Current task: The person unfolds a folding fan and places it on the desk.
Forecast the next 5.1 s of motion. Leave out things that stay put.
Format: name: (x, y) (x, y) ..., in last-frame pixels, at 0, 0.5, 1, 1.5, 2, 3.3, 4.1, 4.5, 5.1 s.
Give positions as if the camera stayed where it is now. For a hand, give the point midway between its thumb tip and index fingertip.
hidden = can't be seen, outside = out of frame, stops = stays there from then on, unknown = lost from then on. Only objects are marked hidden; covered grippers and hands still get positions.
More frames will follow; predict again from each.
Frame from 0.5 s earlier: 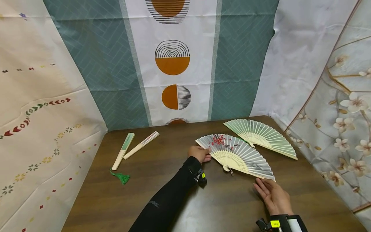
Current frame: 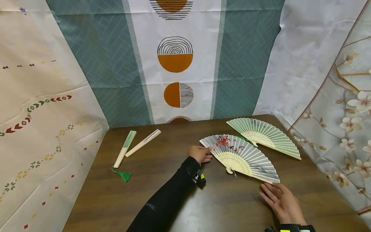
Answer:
white folding fan with red blossoms: (144, 142) (144, 142) (148, 140) (166, 157) (171, 158) (188, 150) (190, 146) (190, 143) (189, 141)
left hand: (209, 149) (188, 141) (149, 145) (163, 162) (172, 165) (190, 146) (190, 145) (188, 142) (186, 139)
right hand: (276, 183) (272, 176) (190, 155) (180, 157) (178, 156) (189, 140) (193, 139) stops

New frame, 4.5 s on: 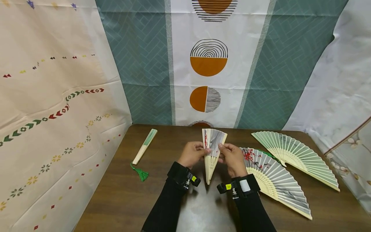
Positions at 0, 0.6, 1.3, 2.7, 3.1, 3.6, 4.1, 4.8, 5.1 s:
white folding fan with red blossoms: (212, 153) (212, 149) (212, 147) (212, 143) (213, 142) (213, 141) (213, 139) (214, 138) (214, 136)
left hand: (209, 150) (207, 147) (206, 145) (202, 144) (201, 142) (199, 141) (198, 140) stops
right hand: (216, 146) (216, 145) (219, 144) (224, 143) (226, 143) (227, 142) (229, 142) (231, 141) (233, 141)

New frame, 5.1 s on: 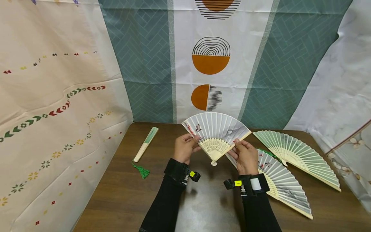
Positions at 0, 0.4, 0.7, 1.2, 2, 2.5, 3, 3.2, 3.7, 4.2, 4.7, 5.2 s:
white folding fan with red blossoms: (216, 135) (216, 133) (216, 132) (216, 131) (216, 128) (215, 124) (216, 124) (216, 122) (218, 120) (219, 120) (220, 136) (216, 180)
left hand: (198, 136) (197, 136) (197, 135) (196, 135) (195, 133) (193, 132) (193, 132) (192, 132) (193, 131) (194, 130) (187, 138) (179, 169)
right hand: (235, 140) (236, 140) (236, 139) (237, 139) (239, 139) (239, 139) (241, 139) (241, 140) (246, 140) (247, 140) (250, 158) (254, 205)

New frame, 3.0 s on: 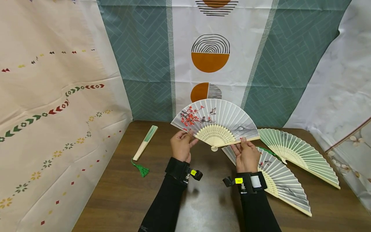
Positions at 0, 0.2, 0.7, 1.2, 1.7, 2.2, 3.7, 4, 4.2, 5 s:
white folding fan with red blossoms: (215, 122) (215, 121) (217, 118) (219, 118) (219, 134) (216, 178) (220, 193) stops
left hand: (192, 131) (192, 130) (193, 129) (193, 129) (186, 136) (178, 168) (183, 180) (169, 165) (160, 147) (148, 154)
right hand: (240, 138) (241, 138) (246, 139) (246, 139) (249, 156) (253, 203) unknown

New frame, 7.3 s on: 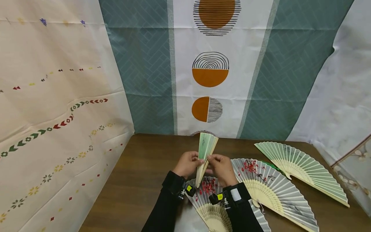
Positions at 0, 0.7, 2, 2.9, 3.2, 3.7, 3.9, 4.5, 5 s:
green folding fan with tassel: (204, 157) (205, 153) (205, 148) (204, 144) (204, 143) (204, 141) (204, 140) (205, 138) (206, 137)
left hand: (203, 160) (201, 156) (196, 151) (193, 148) (192, 147) stops
right hand: (205, 157) (209, 153) (214, 151) (218, 150) (219, 150) (221, 149) (222, 149) (225, 149) (226, 149)

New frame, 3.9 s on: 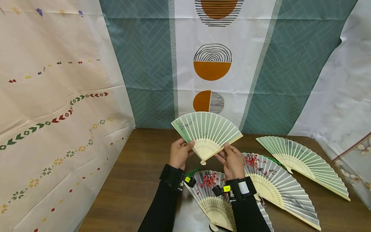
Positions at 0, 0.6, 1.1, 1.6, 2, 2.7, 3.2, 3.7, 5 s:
green folding fan with tassel: (206, 135) (207, 133) (208, 132) (208, 131) (208, 130) (209, 129) (210, 128) (212, 127) (201, 126)
left hand: (192, 140) (192, 140) (192, 140) (192, 139) (192, 140) (193, 139) (193, 139) (194, 138) (176, 142)
right hand: (223, 144) (226, 144) (227, 144) (229, 144) (230, 143) (231, 143) (233, 143) (237, 143) (226, 141)

